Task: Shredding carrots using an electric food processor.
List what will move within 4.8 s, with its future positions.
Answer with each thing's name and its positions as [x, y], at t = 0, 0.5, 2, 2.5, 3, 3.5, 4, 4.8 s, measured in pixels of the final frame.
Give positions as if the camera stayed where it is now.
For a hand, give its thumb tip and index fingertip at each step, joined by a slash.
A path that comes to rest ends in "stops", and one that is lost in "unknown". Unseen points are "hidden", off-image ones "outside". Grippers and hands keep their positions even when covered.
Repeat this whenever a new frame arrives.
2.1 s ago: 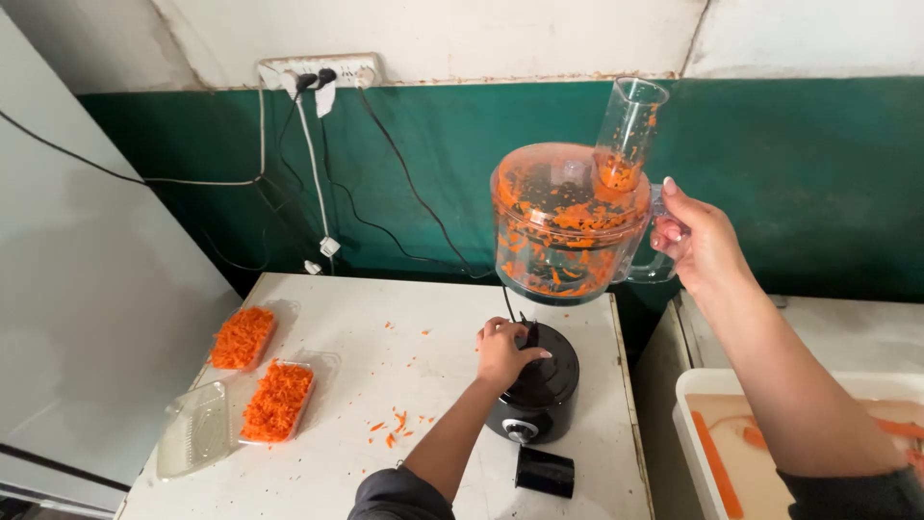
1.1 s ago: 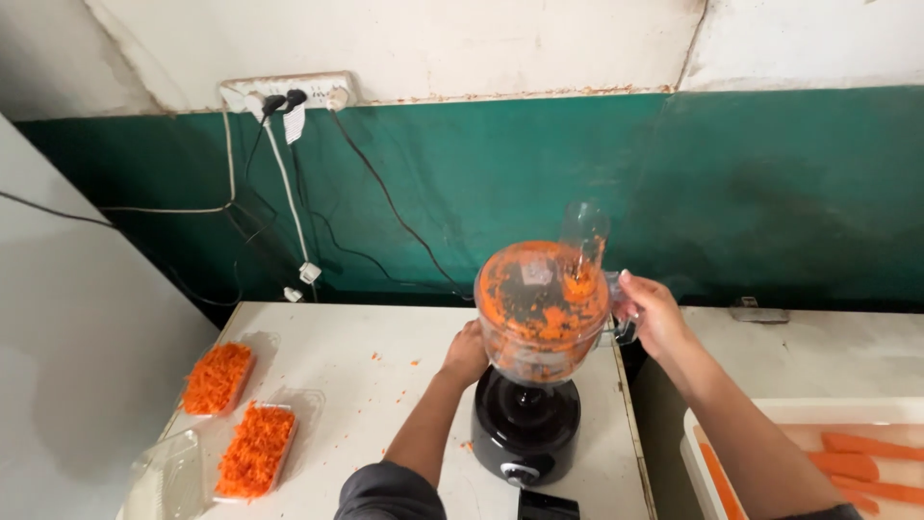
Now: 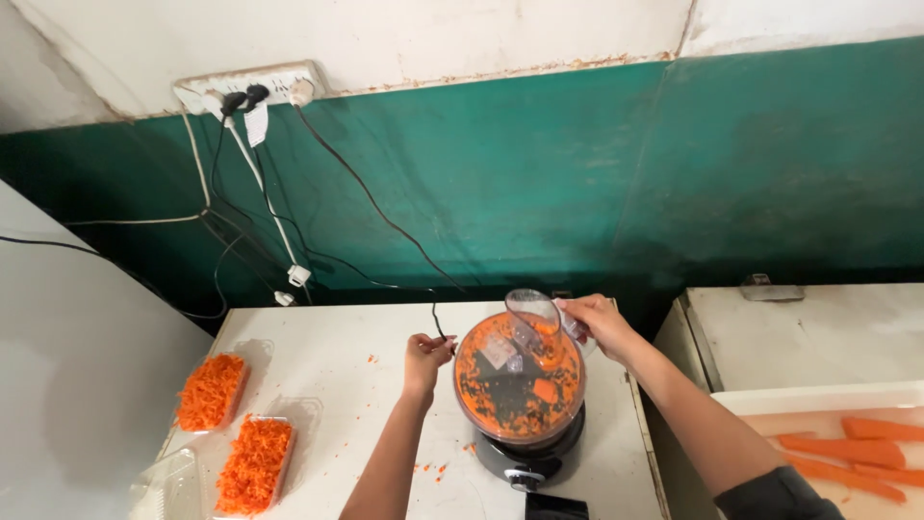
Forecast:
clear food processor bowl with lid: [520, 378] [533, 372] [543, 371] [541, 369] [533, 370] [534, 371] [530, 373] [544, 370]
left hand: [447, 341]/[432, 341] [504, 340]/[502, 311] [520, 365]/[516, 332] [517, 363]/[517, 328] [506, 348]/[501, 311] [499, 338]/[496, 319] [498, 329]/[505, 313] [547, 464]/[479, 387]
right hand: [560, 303]/[565, 326] [580, 305]/[577, 322] [564, 297]/[559, 309] [576, 302]/[561, 307] [605, 325]/[593, 350] [615, 343]/[597, 368] [626, 365]/[603, 387] [598, 396]/[604, 357]

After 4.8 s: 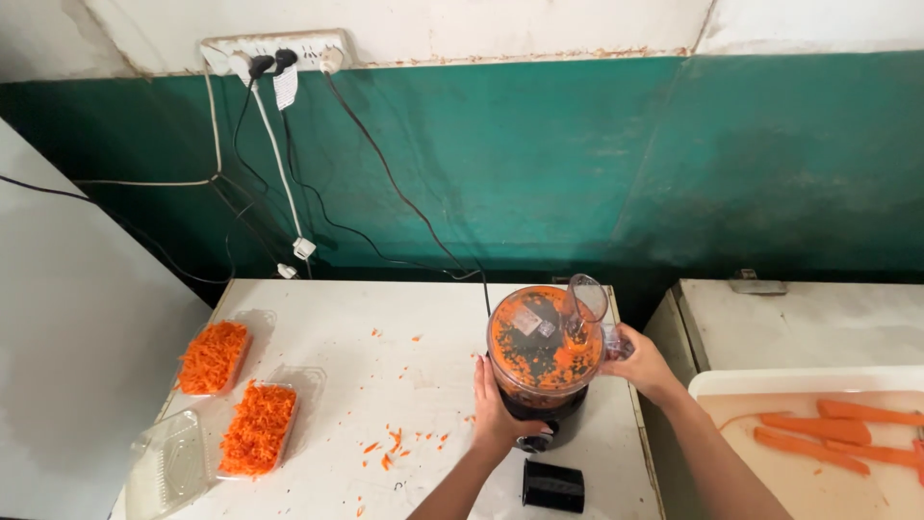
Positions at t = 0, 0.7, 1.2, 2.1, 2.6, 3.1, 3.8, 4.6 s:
left hand: [546, 433]/[482, 359] [551, 427]/[478, 359] [520, 426]/[474, 357] [578, 383]/[541, 309] [577, 382]/[541, 308] [580, 382]/[538, 307] [504, 298]/[499, 289] [524, 391]/[489, 323]
right hand: [598, 369]/[604, 333] [592, 364]/[614, 346] [548, 439]/[567, 453] [519, 438]/[541, 457] [524, 434]/[529, 463] [517, 444]/[548, 458] [600, 341]/[601, 332] [614, 333]/[608, 316]

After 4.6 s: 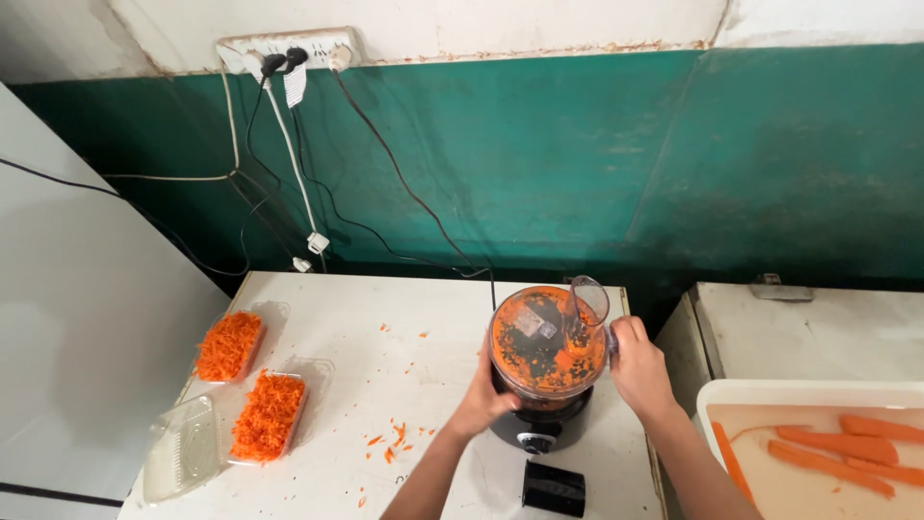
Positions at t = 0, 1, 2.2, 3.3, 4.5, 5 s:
black food pusher: [553, 488] [553, 488] [553, 488] [553, 488] [503, 488] [509, 480]
long peeled carrot: outside outside outside outside outside [888, 503]
left hand: [522, 402]/[492, 330] [537, 338]/[519, 291] [577, 363]/[548, 299] [534, 494]/[508, 481] [485, 488]/[478, 499] [502, 481]/[477, 456]
right hand: [619, 347]/[614, 329] [563, 443]/[586, 456] [522, 449]/[551, 469] [735, 436]/[740, 425] [879, 478]/[905, 462] unknown

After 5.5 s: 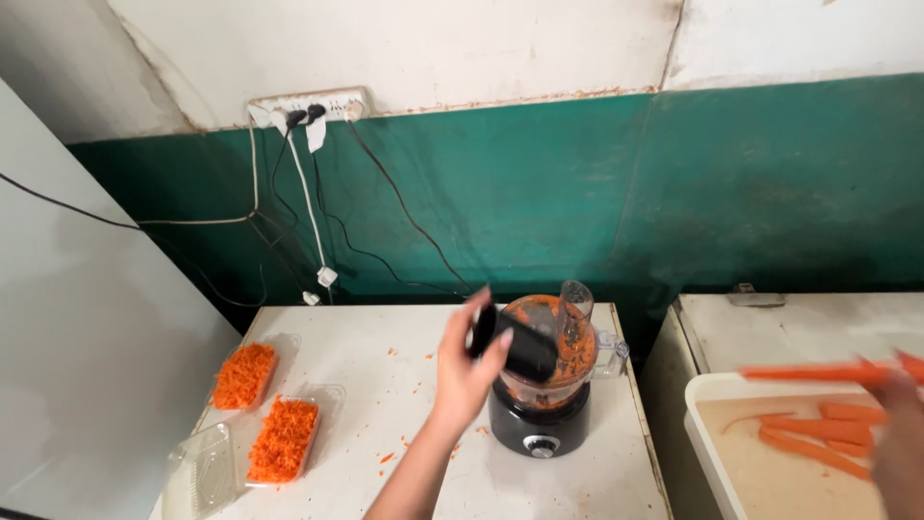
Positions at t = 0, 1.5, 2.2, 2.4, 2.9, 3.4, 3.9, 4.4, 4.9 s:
black food pusher: [515, 344] [542, 510] [542, 510] [542, 510] [542, 510] [542, 510] [542, 510] [542, 510] [533, 498]
long peeled carrot: [834, 374] [575, 308] [580, 311] [578, 313] [578, 313] [581, 315] [582, 315] [580, 317] [576, 322]
left hand: [508, 340]/[486, 295] [545, 448]/[533, 470] [556, 451]/[543, 476] [566, 464]/[532, 474] [561, 457]/[531, 467] [556, 458]/[536, 463] [539, 461]/[536, 459] [533, 463]/[526, 463] [534, 476]/[497, 459]
right hand: [874, 356]/[902, 338] [554, 299]/[560, 273] [560, 292]/[560, 286] [559, 292]/[560, 285] [559, 291]/[561, 281] [561, 291]/[563, 284] [562, 293]/[566, 286] [561, 302]/[568, 276] [556, 315]/[566, 277]

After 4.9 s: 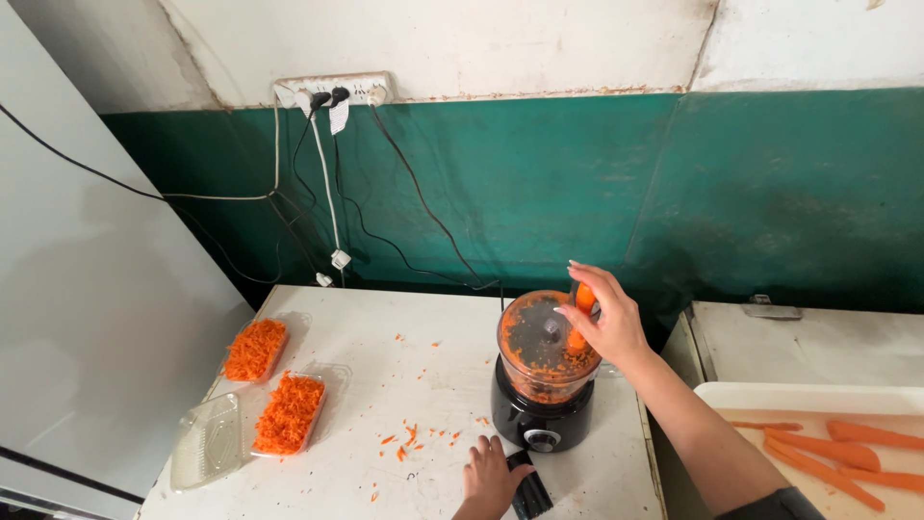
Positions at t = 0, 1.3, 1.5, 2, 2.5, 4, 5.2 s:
black food pusher: [528, 488] [502, 466] [501, 399] [578, 272] [612, 276] [599, 296] [596, 292]
long peeled carrot: [580, 316] [575, 330] [574, 331] [579, 337] hidden hidden hidden
long peeled carrot: [823, 472] [823, 472] [823, 472] [823, 472] [823, 472] [799, 466] [886, 438]
left hand: [531, 468]/[495, 448] [501, 454]/[485, 458] [484, 398]/[480, 397] [581, 258]/[550, 216] [656, 308]/[592, 228] [627, 323]/[602, 258] [611, 320]/[604, 258]
right hand: [562, 308]/[574, 271] [575, 309]/[568, 283] [578, 305]/[568, 283] [592, 310]/[599, 268] [740, 346]/[754, 321] [787, 471]/[788, 455] [877, 428]/[907, 429]

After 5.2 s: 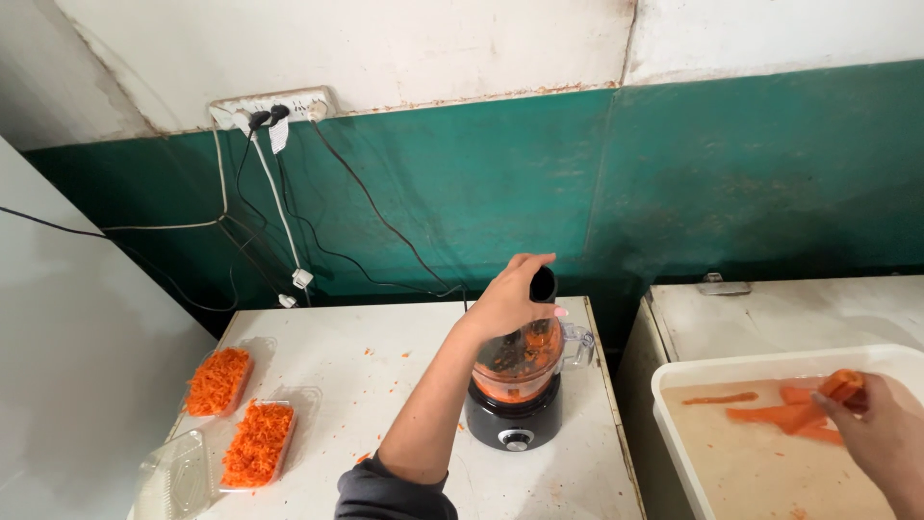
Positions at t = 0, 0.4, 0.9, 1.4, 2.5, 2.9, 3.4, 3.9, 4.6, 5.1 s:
black food pusher: [543, 290] [542, 283] [541, 272] [526, 267] [501, 253] [506, 255] [519, 260] [528, 268] [539, 276] [538, 284]
long peeled carrot: [823, 402] [827, 414] [701, 303] [585, 256] [527, 312] [525, 317] [531, 331] [531, 331] [531, 331] hidden
thick tapered peeled carrot: [768, 416] [768, 416] [768, 416] [768, 416] [768, 416] [768, 416] [768, 416] [768, 416] [779, 418] [792, 439]
left hand: [562, 316]/[552, 255] [562, 301]/[554, 245] [562, 282]/[549, 230] [545, 276]/[527, 218] [510, 246]/[480, 211] [516, 249]/[485, 214] [538, 259]/[505, 217] [547, 267]/[531, 221] [561, 284]/[547, 238] [564, 298]/[548, 250]
right hand: [819, 393]/[845, 390] [824, 407]/[863, 385] [726, 304]/[757, 286] [600, 248]/[620, 206] [528, 326]/[537, 269] [530, 331]/[534, 283] [541, 333]/[565, 269] [724, 344]/[741, 330] [775, 422]/[770, 407] [816, 433]/[820, 421]

